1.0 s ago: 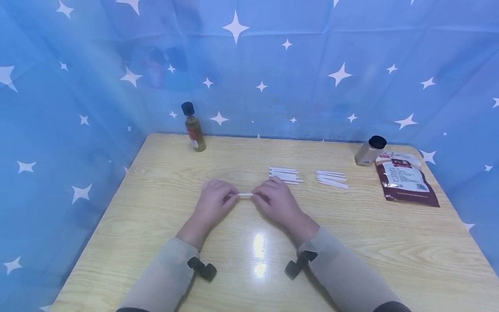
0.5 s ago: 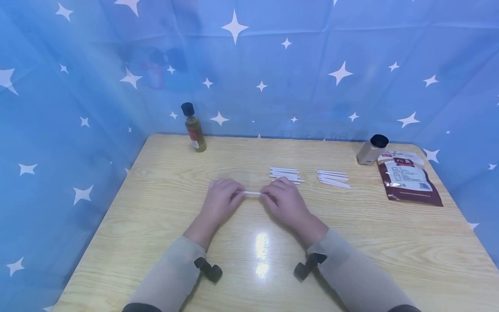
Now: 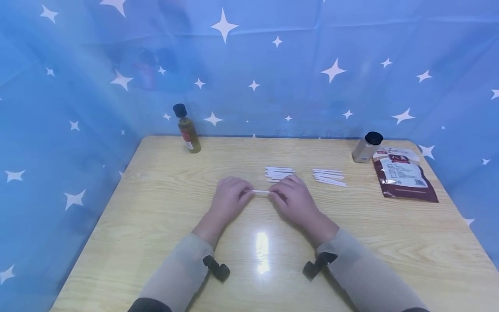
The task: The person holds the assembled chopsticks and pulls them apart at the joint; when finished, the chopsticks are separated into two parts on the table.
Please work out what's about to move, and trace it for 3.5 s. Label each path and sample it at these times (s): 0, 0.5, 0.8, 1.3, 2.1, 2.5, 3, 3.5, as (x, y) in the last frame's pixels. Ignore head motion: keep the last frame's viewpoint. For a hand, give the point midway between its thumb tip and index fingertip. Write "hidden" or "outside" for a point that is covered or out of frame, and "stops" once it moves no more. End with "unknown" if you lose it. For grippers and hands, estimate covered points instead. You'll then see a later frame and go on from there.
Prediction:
white chopstick half: (253, 192) (267, 189) (276, 189) (287, 189) (288, 184) (285, 184) (286, 184) hidden
white chopstick half: (269, 192) (285, 190) (293, 191) (306, 190) (323, 187) (329, 191) (331, 191) hidden
left hand: (261, 193) (276, 190) (283, 189) (295, 189) (295, 186) stops
right hand: (275, 193) (291, 191) (298, 190) (312, 191) (329, 188) (335, 191) (337, 191) unknown

